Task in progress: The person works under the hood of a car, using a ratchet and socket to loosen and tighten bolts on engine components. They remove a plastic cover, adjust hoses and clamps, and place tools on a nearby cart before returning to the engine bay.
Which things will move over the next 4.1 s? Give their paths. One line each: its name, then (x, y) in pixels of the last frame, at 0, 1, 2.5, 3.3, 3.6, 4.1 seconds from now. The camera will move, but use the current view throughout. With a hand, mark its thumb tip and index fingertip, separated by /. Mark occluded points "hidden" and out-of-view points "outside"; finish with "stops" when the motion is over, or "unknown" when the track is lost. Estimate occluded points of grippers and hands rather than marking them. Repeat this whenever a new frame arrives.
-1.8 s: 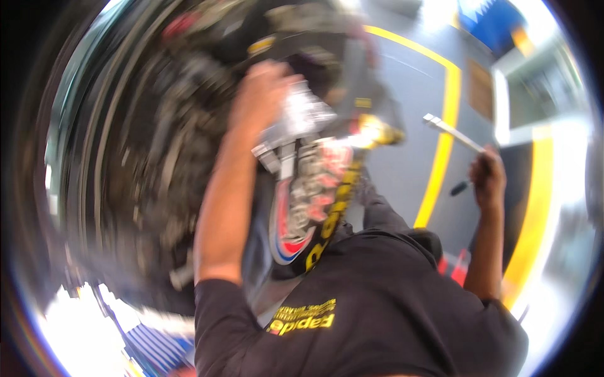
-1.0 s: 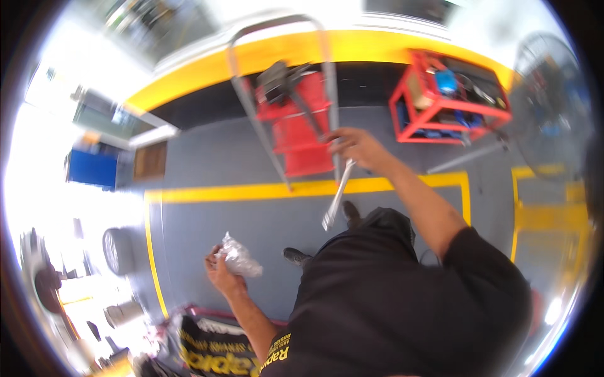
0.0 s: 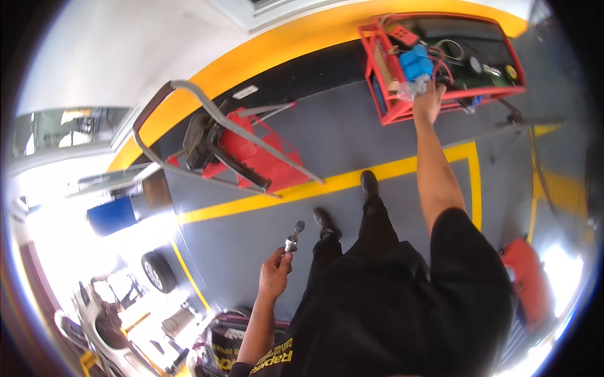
ratchet with blue handle and socket extension: (292, 243) (254, 308) outside outside outside outside
crumpled clear plastic bag: (412, 89) (305, 181) hidden hidden hidden hidden
black plastic air intake duct with resonator box: (215, 149) (215, 145) outside outside outside outside
left hand: (292, 255)/(292, 251) (255, 313)/(259, 309) outside outside outside outside
right hand: (419, 88)/(428, 80) (236, 154)/(245, 138) outside outside outside outside

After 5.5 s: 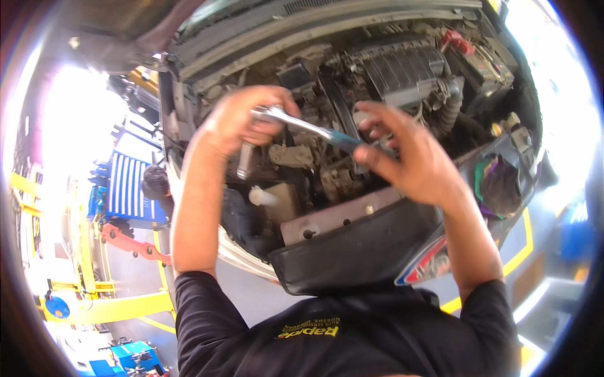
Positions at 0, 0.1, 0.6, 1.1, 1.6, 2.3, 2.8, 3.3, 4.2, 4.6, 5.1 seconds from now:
ratchet with blue handle and socket extension: (281, 117) (353, 132) (483, 203) (438, 215) (436, 218) (424, 223) stops
small metal bolt: hidden hidden hidden (295, 47) (314, 90) (312, 90) hidden hidden hidden (257, 73) (296, 59)
left hand: (284, 95)/(299, 115) (355, 103)/(353, 117) (281, 13)/(269, 17) (296, 40)/(292, 42) (314, 91)/(312, 87) (312, 91)/(311, 86) (315, 90)/(315, 87) (315, 91)/(321, 85) (312, 92)/(314, 86) (253, 69)/(263, 67) (276, 58)/(291, 58)
right hand: (365, 150)/(371, 109) (368, 162)/(373, 114) (506, 211)/(488, 198) (461, 208)/(441, 211) (453, 212)/(436, 215) (431, 223)/(430, 205) (350, 120)/(366, 102) (342, 113)/(357, 93) (341, 110)/(355, 90) (343, 109)/(356, 88) (354, 109)/(366, 84)

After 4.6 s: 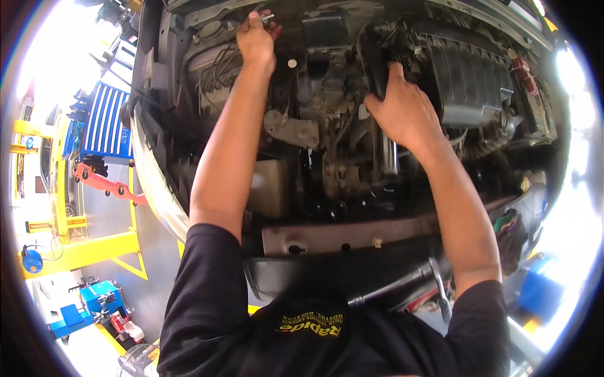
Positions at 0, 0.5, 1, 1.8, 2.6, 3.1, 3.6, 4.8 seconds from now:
black plastic air intake duct with resonator box: (376, 72) (379, 71) (354, 71) stops
small metal bolt: (267, 17) (324, 10) (328, 8) (330, 7) (335, 7) hidden hidden hidden
left hand: (262, 11)/(277, 11) (298, 4)/(318, 9) (305, 1)/(324, 7) outside/(324, 5) outside/(326, 2) outside outside outside
right hand: (375, 97)/(398, 74) (389, 101)/(412, 73) (416, 22)/(413, 14) (366, 6)/(365, 3) (415, 19)/(408, 17) (320, 3)/outside outside (355, 62)/(366, 58)

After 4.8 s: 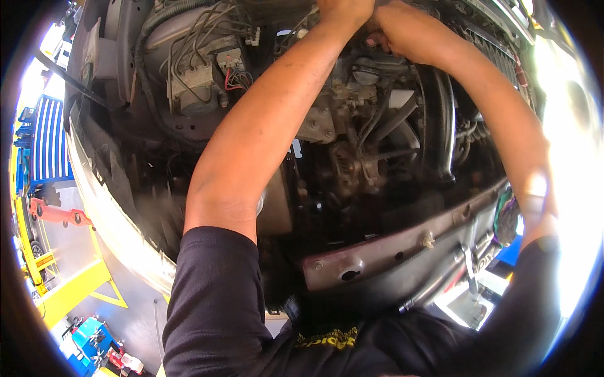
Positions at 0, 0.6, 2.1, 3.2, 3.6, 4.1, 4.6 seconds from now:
left hand: outside outside outside outside outside outside (444, 277)/(438, 261)
right hand: (382, 41)/(391, 37) (392, 39)/(393, 37) (378, 39)/(386, 37) (383, 42)/(383, 43) (369, 46)/(366, 41) (398, 62)/(419, 93) (467, 266)/(474, 253)

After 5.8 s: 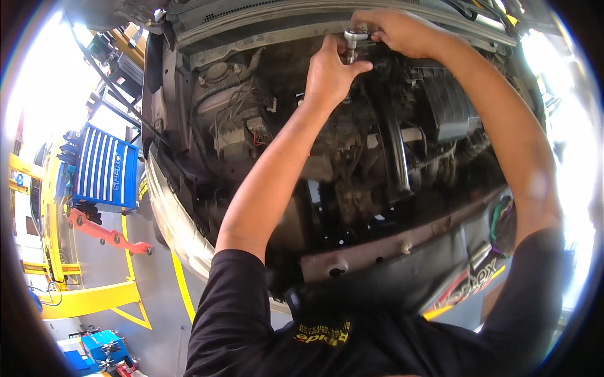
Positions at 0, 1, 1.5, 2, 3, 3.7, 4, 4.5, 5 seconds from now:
ratchet with blue handle and socket extension: (355, 39) (352, 38) (356, 36) (349, 38) (359, 41) (368, 48) (366, 46) (383, 55) (390, 69)
left hand: (357, 60)/(347, 52) (357, 54)/(358, 53) (358, 56)/(360, 56) (356, 58)/(357, 56) (365, 60)/(363, 61) (357, 61)/(356, 61) (350, 62)/(351, 61) (358, 58)/(356, 57) (352, 51)/(346, 49)
right hand: (373, 35)/(360, 26) (364, 48)/(359, 42) (367, 49)/(366, 52) (367, 53)/(367, 56) (368, 46)/(377, 45) (358, 61)/(355, 59) (356, 58)/(356, 66) (353, 46)/(363, 44) (364, 50)/(373, 48)

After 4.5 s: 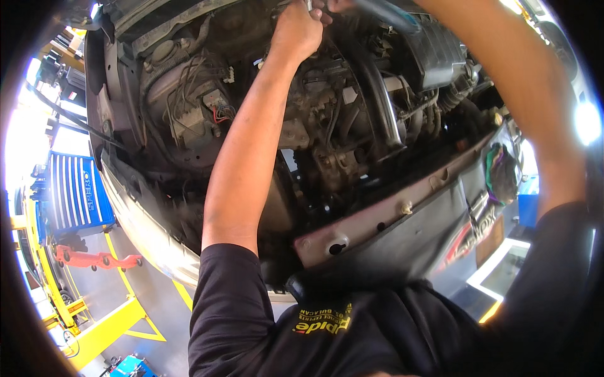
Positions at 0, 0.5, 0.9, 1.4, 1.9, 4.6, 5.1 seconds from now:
ratchet with blue handle and socket extension: (349, 4) (360, 16) (364, 16) (371, 16) (379, 15) hidden hidden
left hand: (320, 8)/(317, 9) (314, 1)/(306, 0) (323, 2)/outside (324, 2)/(317, 3) (318, 5)/outside (351, 2)/outside (353, 5)/outside

